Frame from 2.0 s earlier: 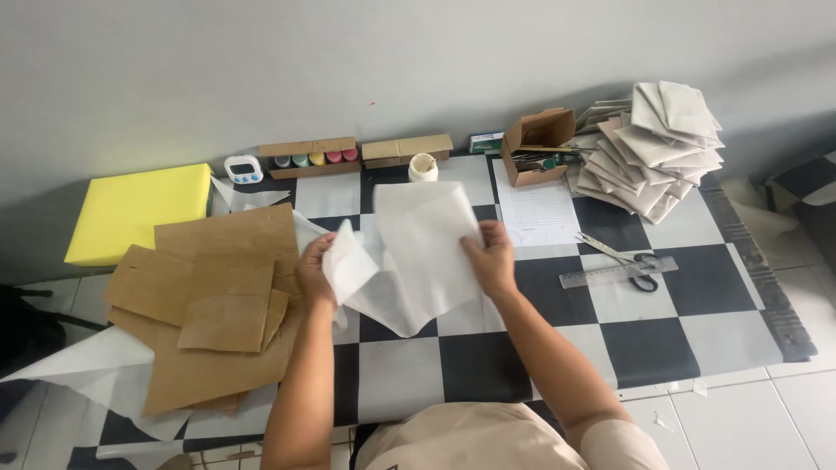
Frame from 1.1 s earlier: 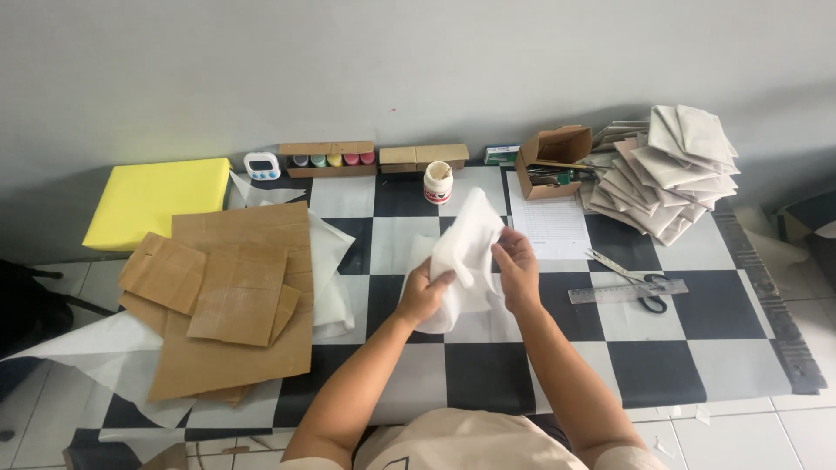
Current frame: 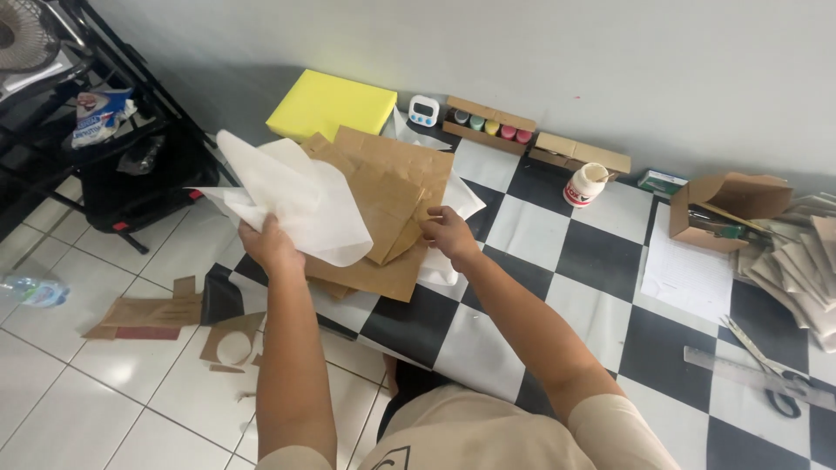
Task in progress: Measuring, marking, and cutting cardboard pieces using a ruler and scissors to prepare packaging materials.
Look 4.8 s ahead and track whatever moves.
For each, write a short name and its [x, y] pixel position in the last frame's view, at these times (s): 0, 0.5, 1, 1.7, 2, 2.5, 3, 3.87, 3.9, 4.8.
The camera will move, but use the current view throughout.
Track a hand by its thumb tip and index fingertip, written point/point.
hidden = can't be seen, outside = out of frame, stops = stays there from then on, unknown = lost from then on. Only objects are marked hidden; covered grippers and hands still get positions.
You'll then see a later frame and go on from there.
white paper sheet: [298, 198] [284, 210] [351, 196] [365, 191] stops
square cardboard piece: [385, 211] [385, 202] [563, 269] [633, 273] [668, 279] [625, 295] [606, 262] [590, 232] [589, 230] [543, 202]
long corrugated cardboard strip: [342, 167] [339, 169] [510, 238] [565, 268] [584, 292] [620, 290] stops
black-handled scissors: [768, 369] [768, 369] [768, 369] [768, 369] [768, 369] [768, 369] [761, 357] [785, 368] [785, 366] [558, 268]
left hand: [280, 205]/[246, 204] [259, 222]/[236, 225] [413, 217]/[391, 179] [514, 239]/[502, 211] [532, 258]/[522, 240] [605, 277]/[606, 275] [580, 252]/[580, 246] [558, 220]/[561, 227] [554, 217]/[560, 227] [531, 217]/[518, 198]
right hand: [420, 225]/[431, 213] [399, 208]/[404, 207] [595, 276]/[594, 271] [655, 311]/[684, 302] [717, 306]/[737, 299] [697, 294]/[702, 286] [752, 373]/[767, 364] [787, 398]/[796, 380] [793, 395]/[798, 385] [548, 283]/[543, 274]

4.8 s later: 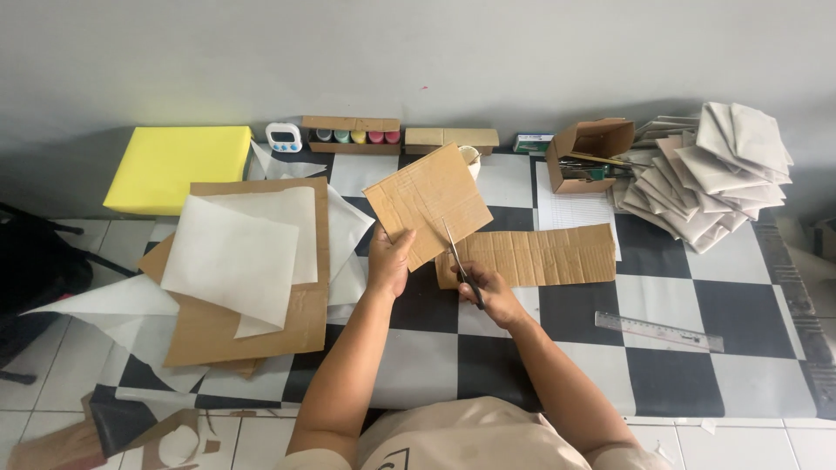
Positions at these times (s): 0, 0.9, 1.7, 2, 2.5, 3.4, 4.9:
square cardboard piece: [426, 206] [431, 196] [451, 195] [453, 193] [454, 189] [458, 201] [473, 208]
black-handled scissors: [460, 266] [459, 256] [472, 258] [474, 259] [474, 257] [476, 259] [484, 254]
left hand: [417, 226]/[401, 208] [424, 227]/[399, 200] [440, 226]/[415, 195] [441, 226]/[414, 194] [443, 222]/[414, 189] [442, 205]/[439, 222] [459, 208]/[454, 224]
right hand: [455, 284]/[452, 272] [462, 283]/[453, 264] [474, 286]/[464, 261] [471, 285]/[466, 262] [467, 284]/[468, 265] [469, 285]/[469, 267] [476, 278]/[477, 265]

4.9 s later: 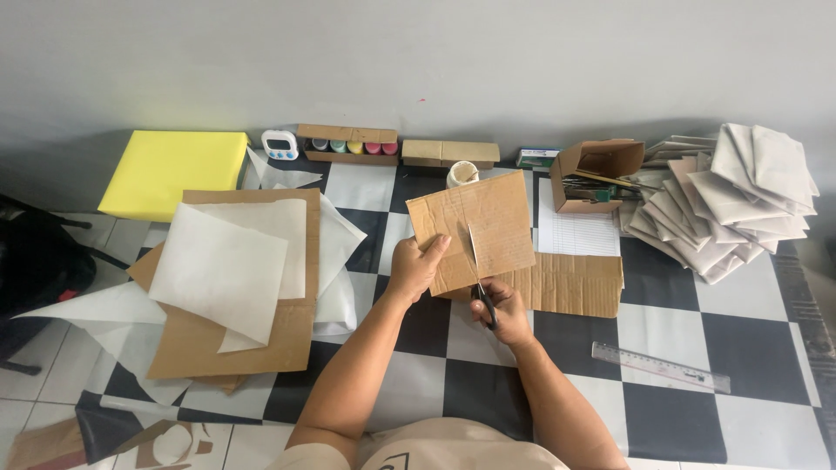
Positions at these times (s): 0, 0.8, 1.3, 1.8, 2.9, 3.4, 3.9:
square cardboard piece: [466, 232] [474, 237] [475, 235] [470, 241] [385, 191] [425, 208] [430, 212]
black-handled scissors: [478, 278] [486, 278] [486, 276] [490, 285] [471, 284] [451, 287] [455, 280]
left hand: [451, 233]/[446, 248] [458, 236]/[453, 253] [459, 235]/[453, 252] [391, 206]/[409, 215] [394, 232]/[390, 232] [436, 247]/[424, 254] [440, 248]/[427, 265]
right hand: [468, 304]/[470, 288] [472, 303]/[478, 293] [471, 301]/[478, 292] [476, 307]/[484, 296] [459, 311]/[462, 289] [437, 309]/[442, 289] [444, 307]/[445, 288]

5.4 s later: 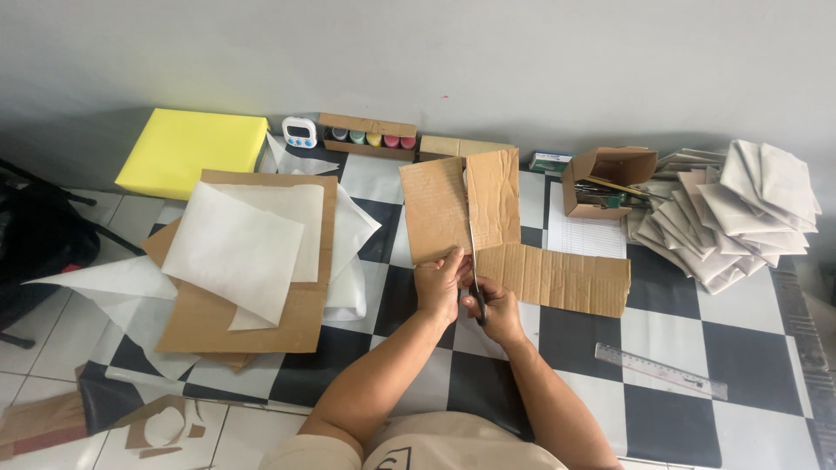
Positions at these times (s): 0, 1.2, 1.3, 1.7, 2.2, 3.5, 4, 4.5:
square cardboard piece: [455, 206] [462, 210] [465, 211] [469, 214] [469, 209] [397, 240] [428, 255] [438, 262]
long corrugated cardboard strip: [542, 278] [542, 278] [542, 278] [542, 278] [542, 278] [540, 276] [586, 292] [594, 287]
black-handled scissors: [474, 273] [485, 269] [488, 269] [491, 267] [495, 267] [485, 261] [528, 244] [543, 244]
small cardboard offcut: hidden [544, 248] [544, 248] [544, 248] [544, 248] [544, 248] [531, 211] [531, 215]
left hand: [464, 246]/[458, 249] [474, 253]/[462, 252] [476, 253]/[465, 252] [480, 258]/[470, 256] [477, 252]/[467, 250] [372, 211]/[367, 210] [406, 224]/[398, 214] [444, 298]/[438, 249]
right hand: [460, 299]/[465, 285] [472, 294]/[469, 281] [476, 292]/[472, 279] [478, 289]/[474, 275] [486, 288]/[479, 277] [491, 294]/[499, 253] [521, 275]/[540, 244] [549, 270]/[562, 251]

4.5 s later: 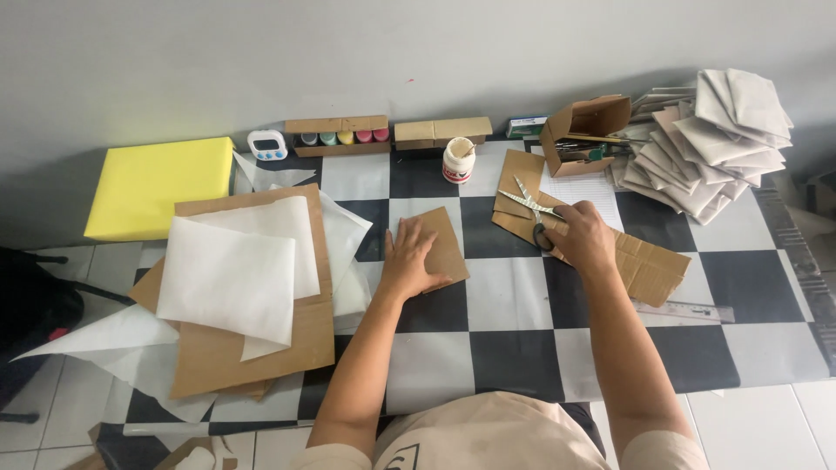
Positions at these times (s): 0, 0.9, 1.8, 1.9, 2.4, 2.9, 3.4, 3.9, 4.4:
clear plastic ruler: [674, 309] [663, 305] [487, 261] [469, 249] [459, 244] stops
left hand: [451, 282]/[435, 235] [457, 267]/[438, 228] [450, 249]/[438, 223] [455, 252]/[441, 223] [460, 262]/[440, 221] [466, 258]/[441, 216] stops
right hand: [547, 234]/[556, 212] [657, 290]/[656, 277] [494, 268]/[495, 256] [473, 253]/[473, 243] [467, 290]/[476, 269] [472, 280]/[478, 266] [479, 289]/[485, 274] stops

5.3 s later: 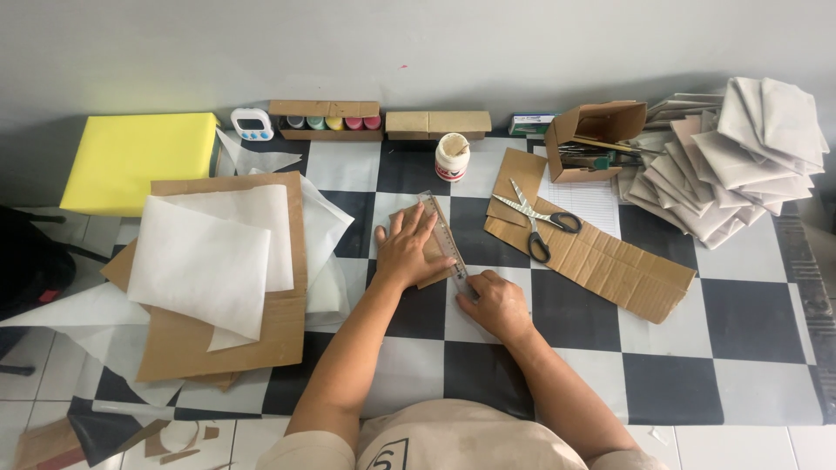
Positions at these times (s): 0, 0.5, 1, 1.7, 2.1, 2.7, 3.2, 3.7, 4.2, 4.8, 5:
black pen: hidden hidden hidden hidden hidden [615, 164] [660, 163] [629, 174] [498, 220] [464, 210] [459, 207]
right hand: [462, 296]/[470, 282] [460, 295]/[469, 281] [655, 166]/[654, 157] [642, 150]/[646, 141] [640, 151]/[632, 151] [640, 159]/[635, 160] [695, 160]/[683, 164] [654, 171]/[664, 165] [502, 204]/[505, 198] [456, 217]/[455, 209] [451, 214]/[448, 206]

